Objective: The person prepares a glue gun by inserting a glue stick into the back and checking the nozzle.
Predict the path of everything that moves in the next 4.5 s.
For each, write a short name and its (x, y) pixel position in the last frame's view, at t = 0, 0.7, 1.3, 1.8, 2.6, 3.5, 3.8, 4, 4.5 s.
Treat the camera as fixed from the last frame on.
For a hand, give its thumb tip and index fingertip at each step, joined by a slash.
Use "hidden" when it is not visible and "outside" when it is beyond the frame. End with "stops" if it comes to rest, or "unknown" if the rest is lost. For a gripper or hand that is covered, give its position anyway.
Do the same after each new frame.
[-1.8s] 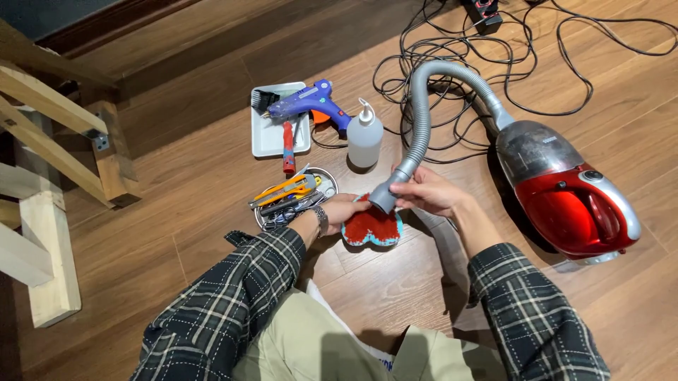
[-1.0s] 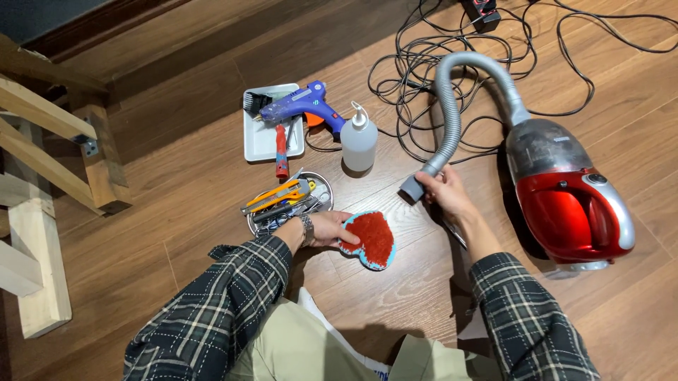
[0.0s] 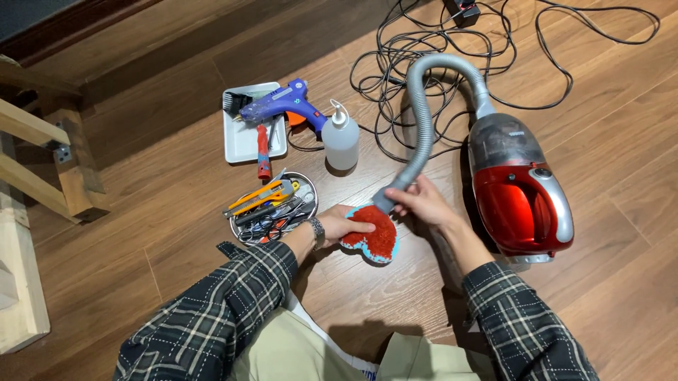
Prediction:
red and blue tufted heart coaster: (371, 233) (364, 203) (360, 196) (357, 202) (370, 223) (350, 191) (357, 189) (339, 187) (500, 268)
gray flexible vacuum hose: (416, 89) (449, 83) (439, 88) (418, 102) (429, 85) (435, 85) (422, 89) (406, 83) (409, 53)
left hand: (380, 230)/(374, 221) (361, 196)/(360, 190) (351, 180)/(355, 184) (368, 190)/(362, 190) (383, 219)/(375, 214) (331, 173)/(348, 180) (340, 183)/(359, 184) (322, 172)/(336, 178) (518, 276)/(489, 257)
right hand: (387, 190)/(396, 181) (408, 174)/(418, 174) (388, 188)/(399, 184) (388, 236)/(394, 222) (389, 177)/(399, 175) (399, 186)/(407, 180) (380, 192)/(389, 185) (389, 206)/(407, 191) (513, 293)/(513, 279)

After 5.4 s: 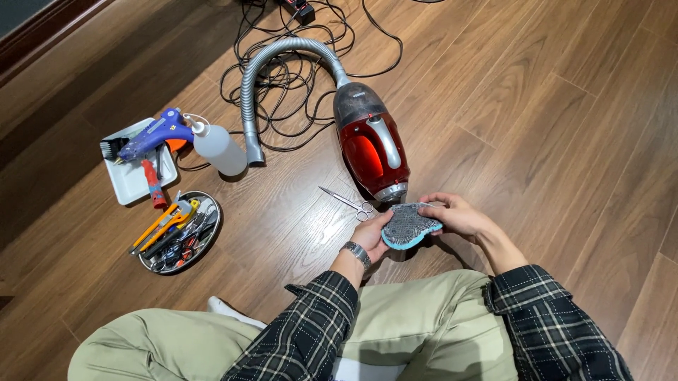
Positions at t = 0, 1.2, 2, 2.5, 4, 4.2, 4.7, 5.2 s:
red and blue tufted heart coaster: (410, 225) (407, 226) (403, 225) (405, 219) (409, 211) stops
left hand: (393, 209)/(398, 212) (388, 206)/(391, 215) (389, 205)/(390, 214) (381, 208)/(385, 215) (393, 208)/(386, 209) (396, 211)/(385, 209) stops

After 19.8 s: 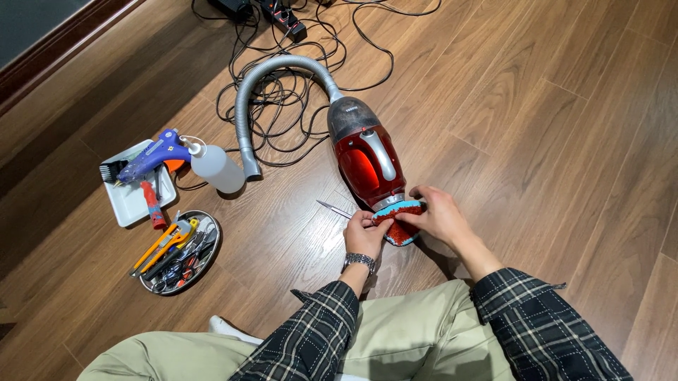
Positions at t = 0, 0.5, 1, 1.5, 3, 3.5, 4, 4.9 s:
red and blue tufted heart coaster: (399, 221) (400, 222) (401, 221) (400, 220) (394, 222) (394, 223) (395, 225) (385, 233)
right hand: (399, 218)/(411, 199) (404, 217)/(418, 208) (404, 218)/(417, 207) (402, 219)/(415, 204) (394, 221)/(401, 213) (395, 219)/(404, 213) (394, 221)/(402, 215) (363, 148)/(364, 130)

